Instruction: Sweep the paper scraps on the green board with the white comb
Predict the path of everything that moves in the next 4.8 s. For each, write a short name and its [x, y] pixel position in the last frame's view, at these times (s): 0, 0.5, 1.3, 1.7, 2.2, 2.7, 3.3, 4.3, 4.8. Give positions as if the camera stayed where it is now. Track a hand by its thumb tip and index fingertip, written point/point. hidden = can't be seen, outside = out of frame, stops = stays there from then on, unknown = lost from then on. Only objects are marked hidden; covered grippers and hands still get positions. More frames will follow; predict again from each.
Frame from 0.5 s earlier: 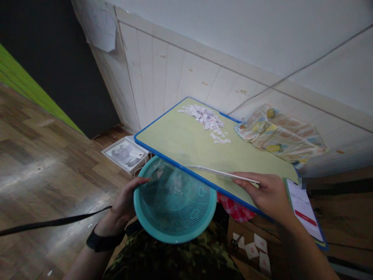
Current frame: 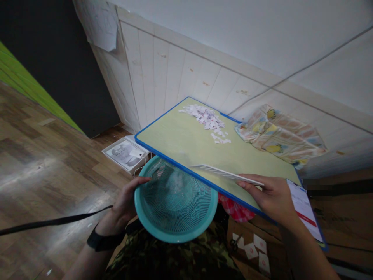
white slotted plastic comb: [228, 175] [230, 178] [224, 164] [216, 162] [229, 166] [230, 167] [224, 175] [225, 165] [231, 165]
right hand: [241, 182]/[234, 179] [242, 187]/[235, 184] [238, 172]/[232, 171] [230, 169]/[224, 167] [240, 172]/[235, 170] [242, 175]/[237, 172] [239, 180]/[233, 178] [240, 173]/[234, 171] [244, 174]/[240, 172]

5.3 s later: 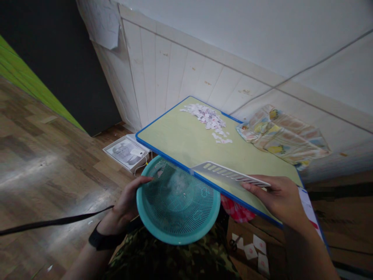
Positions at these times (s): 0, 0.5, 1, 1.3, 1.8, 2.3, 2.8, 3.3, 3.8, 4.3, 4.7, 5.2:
white slotted plastic comb: [231, 175] [218, 160] [220, 168] [219, 166] [230, 142] [243, 133] [244, 138] [249, 138] [242, 135] [242, 137] [240, 141] [238, 147]
right hand: [245, 183]/[239, 181] [230, 167]/[225, 165] [233, 177]/[228, 174] [232, 173]/[227, 169] [240, 149]/[236, 146] [254, 141]/[252, 141] [255, 144]/[252, 143] [262, 144]/[260, 145] [253, 139]/[252, 143] [253, 141]/[251, 142] [251, 146]/[250, 146] [252, 152]/[250, 152]

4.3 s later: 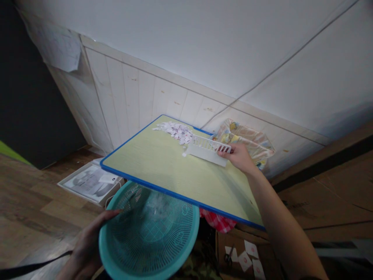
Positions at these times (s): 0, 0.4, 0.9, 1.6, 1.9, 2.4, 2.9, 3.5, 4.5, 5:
white slotted plastic comb: [209, 150] [207, 154] [206, 160] [206, 165] [217, 165] [232, 185] [233, 208] [222, 189] [222, 185] [221, 200]
teal plastic colander: [150, 228] [151, 229] [151, 232] [151, 231] [152, 231] [157, 234] [167, 236] stops
left hand: [126, 215]/[123, 210] [126, 214]/[124, 212] [125, 214]/[124, 213] [124, 215]/[125, 212] [124, 215]/[124, 212] [132, 218]/[133, 214] [139, 219]/[143, 216] stops
right hand: [218, 152]/[218, 153] [216, 158]/[217, 158] [217, 163]/[217, 162] [218, 169]/[217, 168] [227, 167]/[225, 166] [243, 191]/[239, 189] [246, 218]/[238, 215] [233, 195]/[229, 193] [234, 193]/[230, 190] [233, 207]/[228, 206]

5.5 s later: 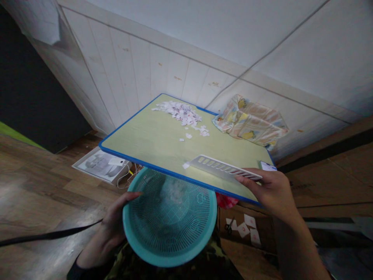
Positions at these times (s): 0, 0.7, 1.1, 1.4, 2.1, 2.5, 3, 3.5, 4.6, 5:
white slotted plastic comb: [226, 170] [229, 165] [221, 139] [214, 144] [220, 139] [206, 134] [206, 166] [208, 165] [195, 119] [207, 120]
teal plastic colander: [170, 213] [170, 213] [169, 214] [167, 214] [166, 214] [166, 214] [164, 210] stops
pile of white paper scraps: [181, 114] [181, 114] [181, 114] [181, 114] [181, 114] [178, 112] [179, 115] [179, 115] [172, 106] [170, 106]
left hand: [143, 197]/[149, 189] [144, 197]/[143, 192] [144, 198]/[142, 197] [143, 198]/[140, 195] [142, 198]/[141, 193] [143, 196]/[145, 188] [137, 196]/[136, 194] [136, 196]/[135, 192] [139, 194]/[145, 186] [138, 194]/[145, 189]
right hand: [237, 175]/[233, 172] [241, 171]/[236, 168] [232, 146]/[228, 143] [227, 148]/[224, 147] [229, 144]/[227, 142] [216, 141]/[214, 140] [219, 172]/[212, 171] [221, 172]/[216, 170] [204, 122]/[202, 123] [215, 124]/[215, 126]

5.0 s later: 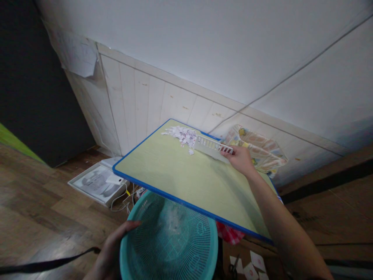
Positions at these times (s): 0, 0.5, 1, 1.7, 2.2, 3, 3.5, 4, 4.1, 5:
white slotted plastic comb: [213, 148] [212, 149] [214, 154] [213, 156] [206, 159] [210, 164] [209, 164] [204, 190] [204, 193] [204, 196]
left hand: [146, 224]/[151, 217] [148, 226]/[148, 216] [146, 225]/[150, 217] [146, 225]/[149, 217] [144, 224]/[149, 214] [144, 223]/[147, 215] [145, 224]/[148, 214] [138, 224]/[135, 223] [138, 224]/[136, 221] [138, 223]/[140, 221]
right hand: [221, 152]/[220, 153] [221, 153]/[220, 154] [225, 158]/[225, 159] [224, 160]/[222, 160] [215, 165]/[212, 163] [217, 172]/[213, 169] [218, 170]/[214, 167] [216, 196]/[209, 194] [216, 198]/[208, 196] [217, 199]/[213, 200]

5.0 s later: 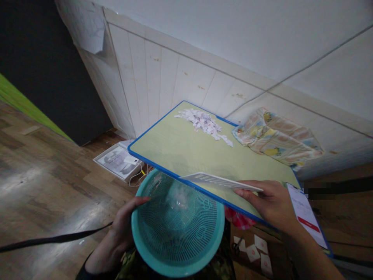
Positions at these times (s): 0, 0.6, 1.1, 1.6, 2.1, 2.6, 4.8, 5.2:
white slotted plastic comb: [221, 183] [220, 129] [221, 124] [216, 125] [222, 140] [220, 139] [226, 160] [233, 164]
teal plastic colander: [178, 221] [176, 214] [175, 213] [174, 213] [173, 213] [173, 214] [174, 218] [176, 220]
pile of white paper scraps: [203, 123] [197, 117] [199, 119] [196, 120] [198, 121] [198, 120] [203, 124] [203, 124]
left hand: [153, 201]/[155, 200] [155, 205]/[156, 191] [156, 204]/[157, 189] [154, 204]/[152, 194] [151, 198]/[155, 192] [151, 198]/[155, 189] [150, 200]/[149, 197] [152, 201]/[152, 200]
right hand: [236, 187]/[232, 188] [230, 134]/[229, 136] [230, 127]/[229, 128] [226, 130]/[226, 131] [234, 144]/[233, 146] [231, 144]/[230, 147] [240, 168]/[236, 166] [247, 173]/[242, 170]

